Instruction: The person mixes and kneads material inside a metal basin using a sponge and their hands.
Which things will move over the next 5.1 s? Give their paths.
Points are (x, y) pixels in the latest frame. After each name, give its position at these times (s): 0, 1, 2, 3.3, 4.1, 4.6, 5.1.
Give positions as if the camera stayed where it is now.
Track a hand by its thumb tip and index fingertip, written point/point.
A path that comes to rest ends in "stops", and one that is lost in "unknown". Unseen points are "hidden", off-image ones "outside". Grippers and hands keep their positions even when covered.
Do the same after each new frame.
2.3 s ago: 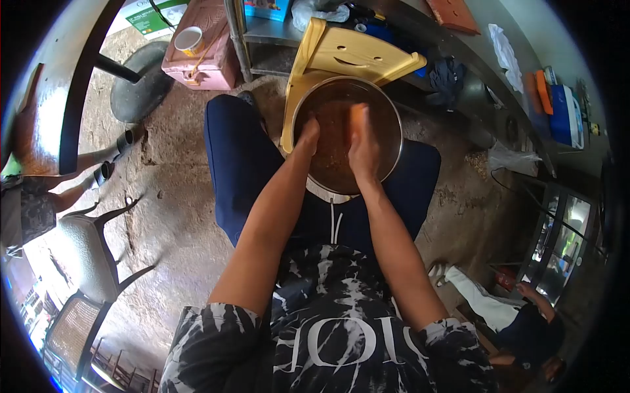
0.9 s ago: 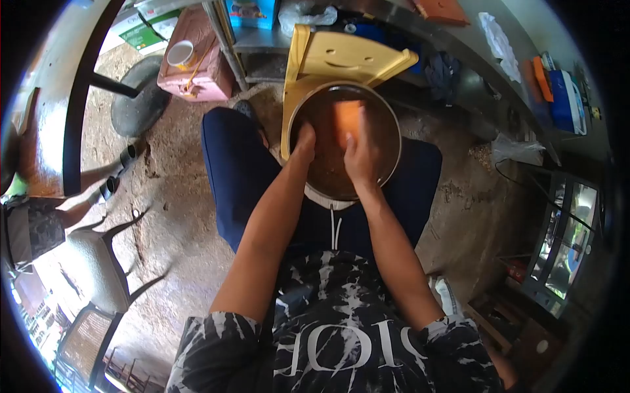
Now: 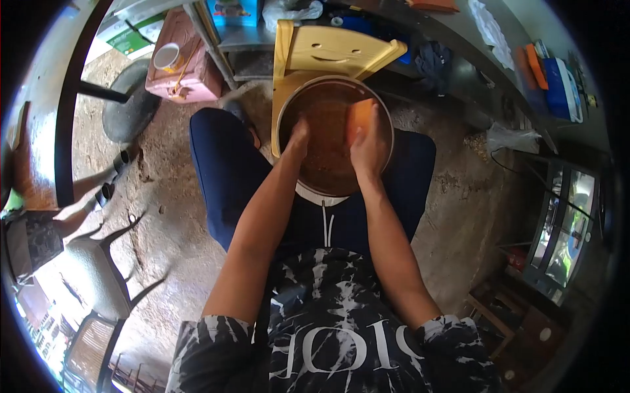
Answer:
orange rectangular sponge block: (360, 120) (343, 115) (348, 126) (347, 125) (364, 128) (365, 127) (337, 123)
left hand: (302, 111)/(311, 116) (300, 109)/(308, 113) (298, 107)/(303, 114) (313, 123)/(313, 116) (313, 160)/(306, 154) (318, 142)/(312, 135) (296, 124)/(302, 127)
right hand: (361, 128)/(379, 102) (340, 128)/(347, 101) (366, 132)/(377, 121) (346, 136)/(357, 108) (360, 140)/(378, 114) (360, 138)/(377, 114) (335, 140)/(347, 112)

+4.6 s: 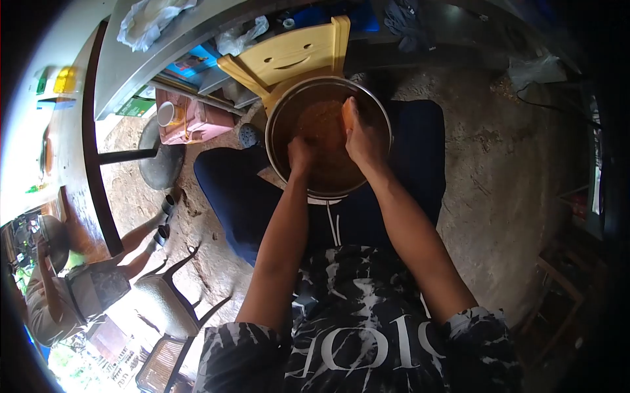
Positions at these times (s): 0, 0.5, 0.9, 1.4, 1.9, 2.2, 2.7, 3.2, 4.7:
orange rectangular sponge block: (348, 116) (309, 126) (317, 127) (329, 122) (334, 115) (320, 116) (320, 124) (301, 129) (329, 122)
left hand: (317, 144)/(311, 138) (295, 133)/(304, 133) (297, 131)/(305, 132) (326, 158)/(329, 156) (315, 138)/(313, 132) (306, 138)/(306, 132) (311, 136)/(306, 132) (310, 143)/(305, 146) (310, 139)/(313, 143)
right hand: (349, 129)/(354, 98) (316, 142)/(310, 113) (324, 133)/(314, 107) (332, 142)/(327, 107) (339, 130)/(343, 97) (326, 131)/(323, 100) (330, 138)/(320, 111) (314, 142)/(305, 114) (337, 129)/(331, 98)

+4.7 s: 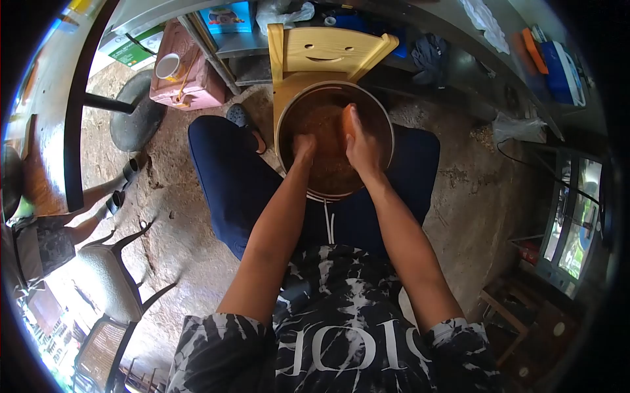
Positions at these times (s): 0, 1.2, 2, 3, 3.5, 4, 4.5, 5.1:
left hand: (311, 135)/(310, 140) (309, 135)/(307, 138) (319, 146)/(314, 148) (310, 146)/(308, 145) (301, 127)/(308, 131) (300, 128)/(309, 131) (300, 123)/(312, 134) (322, 166)/(314, 161)
right hand: (352, 132)/(359, 102) (352, 131)/(361, 106) (349, 138)/(354, 111) (351, 133)/(358, 107) (354, 131)/(365, 106) (349, 129)/(360, 104) (347, 131)/(355, 107) (346, 149)/(345, 114)

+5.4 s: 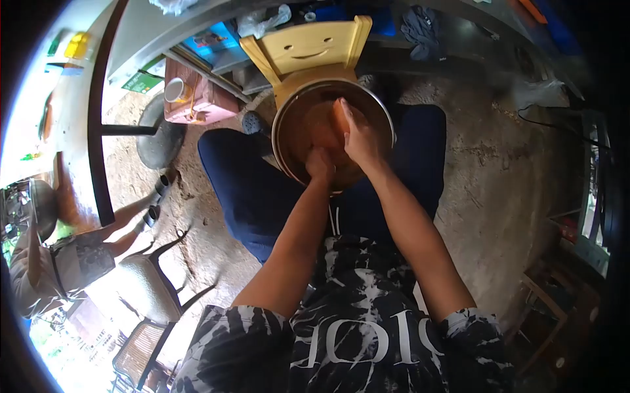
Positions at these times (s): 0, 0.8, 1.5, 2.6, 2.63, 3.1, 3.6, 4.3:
orange rectangular sponge block: (341, 116) (359, 108) (359, 109) (329, 123) (328, 124) (327, 113) (320, 117) (310, 141)
left hand: (327, 154)/(322, 155) (349, 167)/(351, 159) (334, 142)/(333, 137) (295, 135)/(309, 132) (295, 133)/(309, 131) (295, 131)/(310, 128) (294, 126)/(311, 125) (293, 130)/(307, 123)
right hand: (344, 125)/(343, 95) (362, 121)/(369, 90) (364, 122)/(370, 91) (336, 138)/(330, 109) (336, 136)/(330, 107) (333, 130)/(332, 101) (326, 132)/(320, 103) (319, 149)/(309, 124)

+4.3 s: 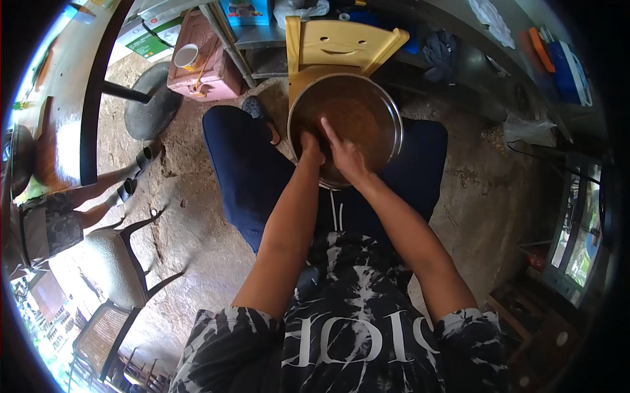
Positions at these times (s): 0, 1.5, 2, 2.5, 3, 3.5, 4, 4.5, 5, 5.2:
orange rectangular sponge block: (328, 133) (343, 118) (356, 114) (364, 125) (370, 122) (352, 121) (333, 118) (344, 108) (340, 119) (341, 108)
left hand: (305, 121)/(318, 117) (306, 121)/(317, 121) (308, 115)/(320, 120) (316, 133)/(320, 122) (321, 119)/(317, 125) (313, 119)/(317, 126) (299, 120)/(313, 120) (302, 116)/(315, 117) stops
right hand: (334, 143)/(332, 115) (349, 133)/(351, 107) (362, 126)/(373, 101) (366, 142)/(373, 111) (371, 136)/(380, 108) (354, 136)/(359, 107) (339, 137)/(341, 108) (346, 123)/(348, 95) (348, 132)/(345, 105) (347, 125)/(351, 98)

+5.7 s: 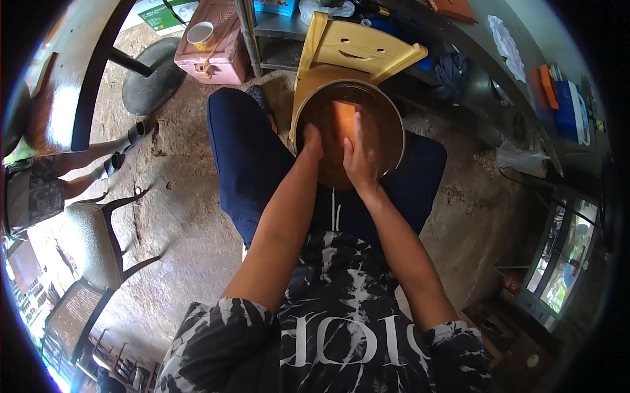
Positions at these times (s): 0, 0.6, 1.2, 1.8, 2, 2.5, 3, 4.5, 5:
orange rectangular sponge block: (345, 121) (372, 116) (362, 125) (361, 115) (359, 124) (350, 118) (366, 118) (383, 127) (393, 123)
left hand: (301, 116)/(313, 121) (311, 119)/(318, 123) (315, 114)/(318, 122) (316, 112)/(322, 122) (314, 116)/(321, 125) (308, 109)/(316, 124) (327, 139)/(321, 139) (345, 172)/(345, 170) (343, 150)/(346, 140)
right hand: (350, 137)/(362, 110) (364, 134)/(379, 109) (362, 138)/(369, 113) (361, 131)/(370, 106) (363, 130)/(376, 105) (350, 134)/(358, 107) (363, 135)/(379, 107) (383, 144)/(400, 118) (393, 138)/(412, 114)

